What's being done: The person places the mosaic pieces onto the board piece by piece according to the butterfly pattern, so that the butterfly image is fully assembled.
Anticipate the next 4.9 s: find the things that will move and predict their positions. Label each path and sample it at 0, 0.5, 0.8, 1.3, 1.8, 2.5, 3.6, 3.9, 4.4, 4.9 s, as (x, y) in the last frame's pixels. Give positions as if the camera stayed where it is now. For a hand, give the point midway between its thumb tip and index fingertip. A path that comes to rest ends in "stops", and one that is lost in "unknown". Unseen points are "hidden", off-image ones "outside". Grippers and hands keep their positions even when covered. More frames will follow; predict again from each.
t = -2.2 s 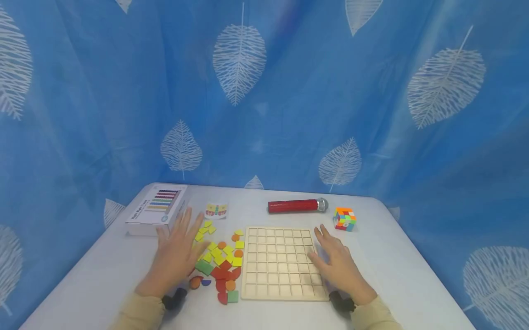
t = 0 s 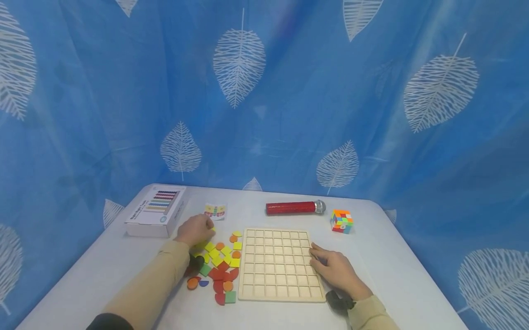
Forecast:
yellow mosaic piece: (213, 229) (228, 234) (236, 236) (251, 241) stops
yellow square mosaic tile: (196, 238) (196, 238) (196, 238) (196, 238) (196, 238) (196, 238) (196, 238) (198, 238) (201, 236) (220, 229)
left hand: (214, 232) (220, 229) (238, 233) (251, 239) (250, 241) (202, 232) (195, 242) (195, 238) (198, 234) (218, 228)

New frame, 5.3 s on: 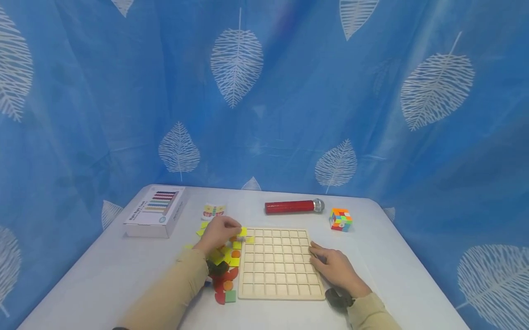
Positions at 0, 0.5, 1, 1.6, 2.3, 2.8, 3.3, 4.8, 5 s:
yellow square mosaic tile: (243, 232) (254, 234) (259, 238) stops
yellow mosaic tile: (201, 233) (201, 233) (201, 233) (201, 233) (201, 233) (201, 233) (201, 233) (259, 236) (266, 239)
left hand: (241, 231) (253, 233) (258, 236) (258, 239) (208, 228) (201, 234) (201, 236) (259, 232) (265, 235)

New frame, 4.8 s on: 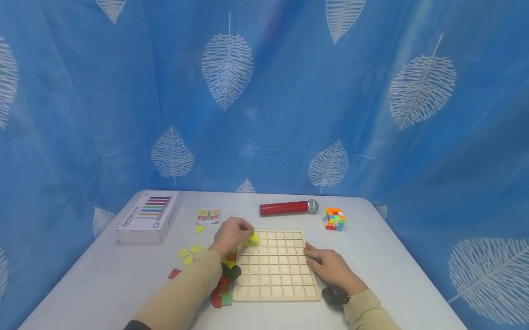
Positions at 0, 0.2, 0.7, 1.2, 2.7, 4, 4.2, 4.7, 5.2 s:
yellow mosaic tile: (254, 237) (261, 240) stops
orange round mosaic piece: hidden hidden hidden hidden (229, 241) (259, 236) (267, 239) (273, 242) (273, 242)
left hand: (254, 234) (260, 237) (261, 238) (264, 241) (230, 243) (260, 237) (268, 239) (274, 241) (274, 242)

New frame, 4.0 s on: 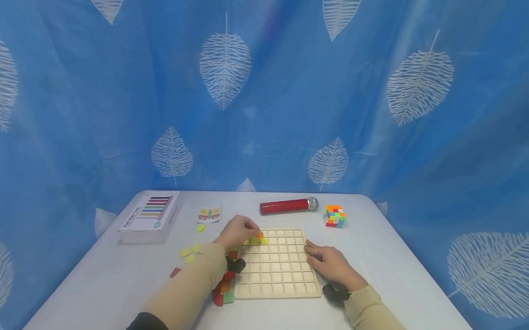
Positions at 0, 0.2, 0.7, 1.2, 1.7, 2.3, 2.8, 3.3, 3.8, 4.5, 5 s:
orange round mosaic piece: (260, 235) (268, 237) (273, 240) stops
left hand: (260, 235) (268, 237) (275, 239) (274, 240) (274, 237) (220, 225) (191, 231) (198, 235) (197, 237) (202, 235) (203, 240)

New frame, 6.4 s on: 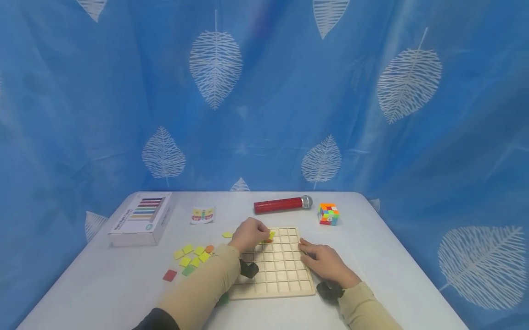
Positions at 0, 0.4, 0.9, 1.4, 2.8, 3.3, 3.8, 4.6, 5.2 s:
yellow square mosaic tile: (179, 254) (179, 254) (179, 254) (179, 254) (179, 253) (178, 249) (219, 236) (274, 232) (284, 237)
left hand: (267, 238) (278, 238) (276, 240) (278, 240) (176, 258) (176, 248) (218, 234) (274, 229) (286, 234)

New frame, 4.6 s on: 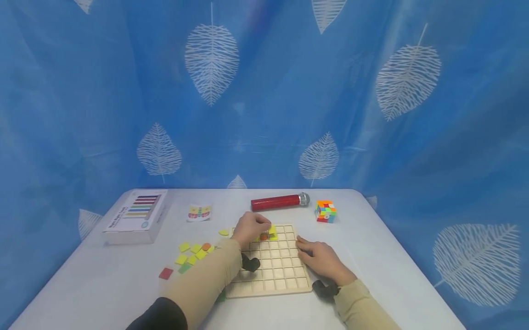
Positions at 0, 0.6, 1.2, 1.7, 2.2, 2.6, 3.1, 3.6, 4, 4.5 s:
yellow square mosaic tile: (271, 230) (282, 235) stops
yellow curved mosaic piece: (224, 232) (224, 232) (224, 232) (224, 232) (224, 232) (224, 232) (223, 231) (223, 230) (222, 229) (253, 222)
left hand: (272, 227) (283, 232) (282, 234) (217, 230) (210, 234) (226, 234) (226, 235) (228, 237) (223, 229) (254, 223)

